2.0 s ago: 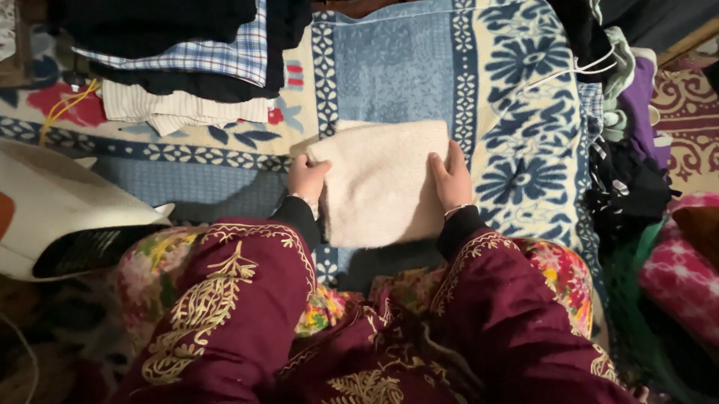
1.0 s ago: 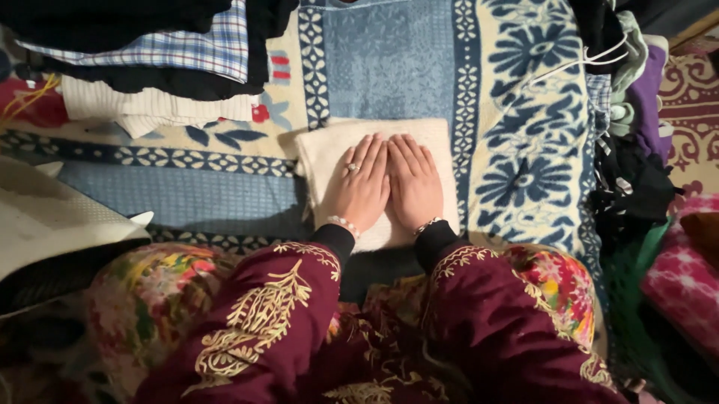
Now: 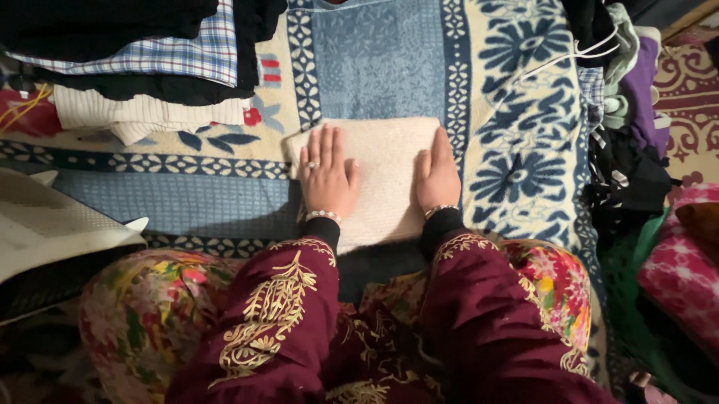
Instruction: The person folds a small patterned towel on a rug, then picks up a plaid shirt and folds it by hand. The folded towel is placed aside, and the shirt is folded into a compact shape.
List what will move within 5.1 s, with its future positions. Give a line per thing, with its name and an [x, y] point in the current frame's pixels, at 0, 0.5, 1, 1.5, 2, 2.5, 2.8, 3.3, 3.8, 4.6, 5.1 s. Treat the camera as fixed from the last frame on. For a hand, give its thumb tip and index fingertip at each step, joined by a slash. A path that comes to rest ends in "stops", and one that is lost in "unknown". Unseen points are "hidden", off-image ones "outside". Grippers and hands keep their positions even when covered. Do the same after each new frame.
left hand: [356, 164]/[338, 130] [353, 163]/[327, 126] [378, 200]/[380, 163] [375, 194]/[369, 159] [377, 193]/[368, 159] [391, 185]/[396, 150] [385, 182]/[389, 149] [372, 164]/[373, 132] [355, 160]/[342, 126] [342, 152]/[323, 126] [339, 151]/[324, 126]
right hand: [426, 154]/[440, 129] [432, 162]/[441, 136] [383, 188]/[385, 158] [397, 183]/[403, 154] [436, 175]/[449, 153] [407, 179]/[409, 141] [390, 171]/[388, 138] [389, 159]/[394, 128] [414, 149]/[426, 120] [425, 144]/[444, 125] [456, 149]/[446, 145]

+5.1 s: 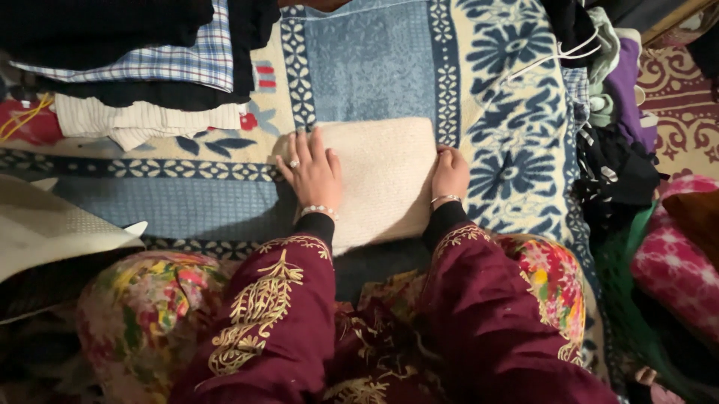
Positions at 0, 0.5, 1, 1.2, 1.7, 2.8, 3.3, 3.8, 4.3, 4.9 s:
left hand: [332, 153]/[317, 129] [372, 192]/[376, 156] [381, 184]/[378, 155] [378, 183]/[375, 151] [362, 176]/[351, 144] [365, 163]/[359, 129] [352, 156]/[346, 126] [324, 151]/[303, 129] [373, 181]/[371, 147] [353, 168]/[332, 144]
right hand: [446, 150]/[437, 147] [371, 178]/[369, 154] [380, 178]/[379, 151] [385, 177]/[383, 150] [413, 168]/[419, 143] [400, 167]/[397, 136] [380, 156]/[382, 130] [417, 147]/[429, 123] [370, 178]/[374, 149] [437, 155]/[440, 161]

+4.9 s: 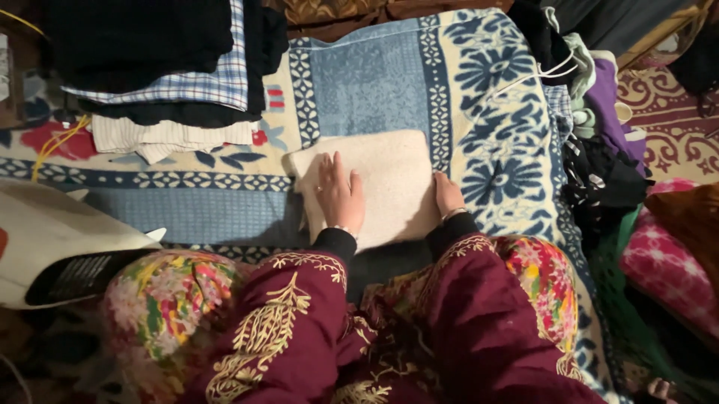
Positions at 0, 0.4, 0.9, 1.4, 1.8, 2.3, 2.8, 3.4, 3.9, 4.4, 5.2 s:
cream towel with dark purple spots: [365, 190] [356, 177] [375, 159] [358, 181] stops
left hand: [355, 174]/[336, 153] [326, 171]/[324, 156] [310, 170]/[316, 169] [307, 157]/[288, 144] [322, 174]/[314, 150] [331, 167]/[319, 140] [336, 163]/[329, 140] [335, 176]/[325, 146] [348, 182]/[341, 153] [345, 187]/[339, 156] [330, 204]/[321, 171]
right hand: [433, 164]/[437, 171] [401, 177]/[383, 160] [348, 188]/[341, 151] [335, 227]/[325, 191] [327, 224]/[322, 197] [379, 183]/[394, 150] [348, 159]/[355, 129] [363, 175]/[373, 144] [361, 187]/[370, 159] [387, 182]/[406, 158] [333, 198]/[326, 165]

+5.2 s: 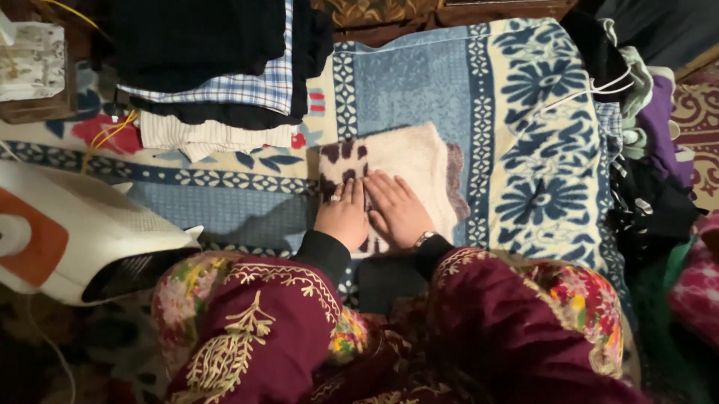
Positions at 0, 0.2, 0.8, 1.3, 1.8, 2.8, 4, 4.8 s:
left hand: [364, 217]/[357, 183] [373, 223]/[360, 184] [378, 227]/[358, 186] [379, 228]/[359, 186] [378, 227]/[359, 184] [375, 226]/[361, 186] [361, 220]/[359, 186] [362, 221]/[359, 186]
right hand: [368, 212]/[364, 179] [399, 189]/[400, 159] [376, 183]/[376, 153] [364, 190]/[364, 160] [385, 186]/[391, 154] [382, 208]/[385, 178] [388, 192]/[393, 161] [433, 166]/[451, 140]

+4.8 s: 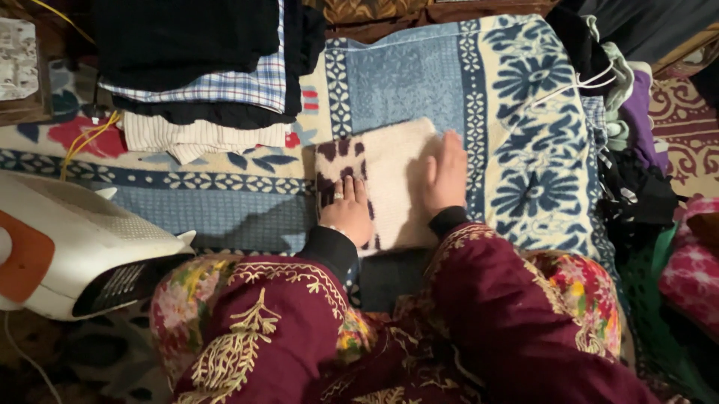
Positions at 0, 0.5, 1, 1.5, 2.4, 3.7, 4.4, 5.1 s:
cream towel with dark purple spots: [385, 187] [385, 187] [385, 187] [385, 187] [388, 188] [390, 169] [334, 139] [215, 14]
left hand: [361, 217]/[356, 182] [361, 212]/[356, 180] [365, 211]/[358, 182] [359, 185]/[358, 178] [350, 182]/[319, 183] [367, 163]/[360, 159] [230, 109]/[254, 110] outside
right hand: [431, 159]/[447, 133] [405, 187]/[413, 161] [364, 214]/[365, 181] [415, 189]/[425, 164] [380, 197]/[387, 167] [441, 186]/[444, 184] [404, 134]/[380, 136] [323, 38]/outside

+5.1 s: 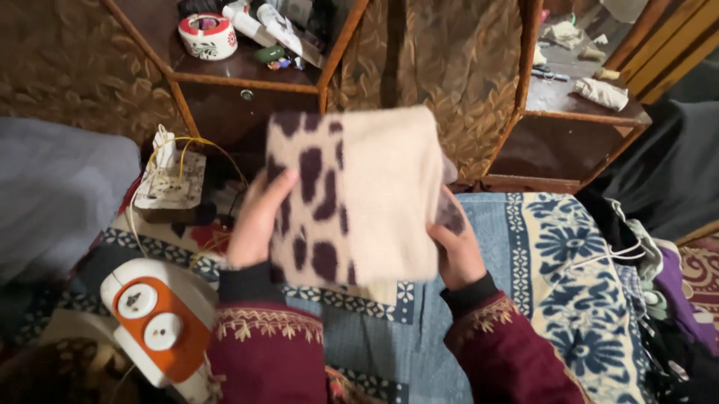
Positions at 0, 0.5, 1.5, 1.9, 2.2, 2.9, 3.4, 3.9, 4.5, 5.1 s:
cream towel with dark purple spots: [354, 196] [334, 138] [328, 138] [328, 138] [328, 138] [328, 138] [328, 138] hidden hidden hidden
left hand: [307, 161]/[293, 150] [348, 146]/[324, 112] [424, 261]/[427, 222] [481, 329]/[484, 300] [501, 353]/[505, 325] [494, 372]/[504, 333] [471, 383]/[485, 355] [471, 381]/[489, 352] [464, 380]/[479, 356] [473, 379]/[483, 356]
right hand: [427, 226]/[442, 187] [376, 150]/[391, 140] [443, 255]/[426, 244] [495, 311]/[474, 300] [526, 338]/[505, 329] [550, 329]/[533, 319] [611, 312]/[600, 304] [634, 321]/[634, 318] [613, 311]/[627, 319] [606, 308]/[616, 318]

